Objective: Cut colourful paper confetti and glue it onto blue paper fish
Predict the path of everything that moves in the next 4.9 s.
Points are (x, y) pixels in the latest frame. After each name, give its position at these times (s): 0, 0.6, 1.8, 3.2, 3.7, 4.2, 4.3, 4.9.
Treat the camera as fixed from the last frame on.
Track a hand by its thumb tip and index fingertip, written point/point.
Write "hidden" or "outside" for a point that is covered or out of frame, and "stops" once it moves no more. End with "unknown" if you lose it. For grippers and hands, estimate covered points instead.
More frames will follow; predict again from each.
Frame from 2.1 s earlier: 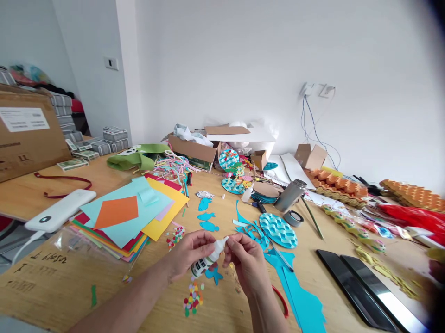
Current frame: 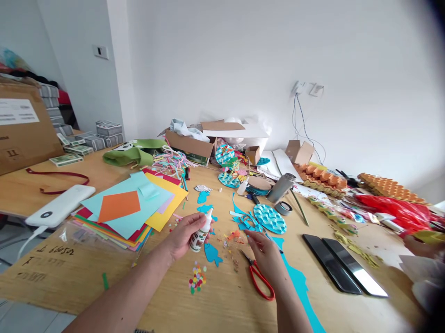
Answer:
white glue bottle: (201, 232) (204, 231) (214, 230) (232, 220) (232, 227) (230, 230) stops
left hand: (209, 219)/(209, 223) (210, 225)/(210, 222) (207, 219)/(206, 217) (212, 276)/(221, 258) (210, 278)/(217, 260) stops
right hand: (246, 236)/(242, 232) (237, 249)/(225, 245) (213, 236)/(213, 230) (239, 214)/(236, 215) (231, 223)/(233, 230) (226, 229)/(229, 231) (226, 229)/(229, 231) (225, 233)/(230, 233)

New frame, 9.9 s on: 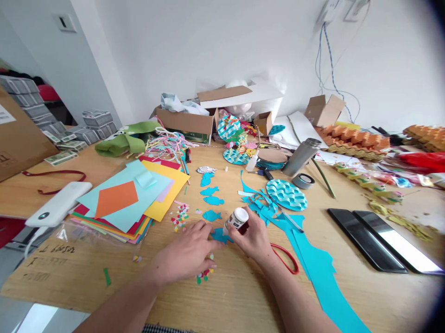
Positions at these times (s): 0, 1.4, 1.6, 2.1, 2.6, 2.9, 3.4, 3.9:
right hand: (229, 224)/(235, 224) (229, 223)/(236, 224) (229, 223)/(236, 224) (231, 221)/(237, 221) (234, 218)/(239, 219) (236, 216)/(241, 218) (232, 219)/(238, 220) (230, 221)/(236, 222)

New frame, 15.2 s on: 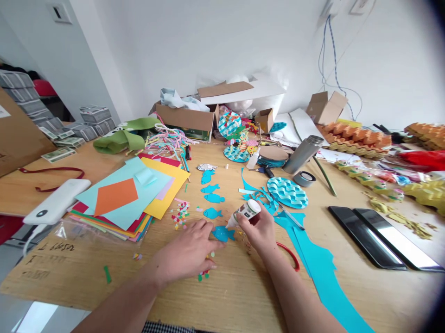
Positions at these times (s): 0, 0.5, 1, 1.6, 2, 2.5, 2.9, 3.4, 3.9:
white glue bottle: (245, 213) (241, 216) (240, 216) (240, 216) (243, 215) (243, 214) (243, 218) (238, 221) (237, 221)
right hand: (237, 214)/(244, 215) (233, 217)/(240, 218) (232, 217)/(239, 218) (231, 217)/(238, 218) (235, 216)/(242, 217) (235, 215)/(241, 217) (234, 219)/(240, 219) (230, 226)/(237, 225) (230, 226)/(236, 225)

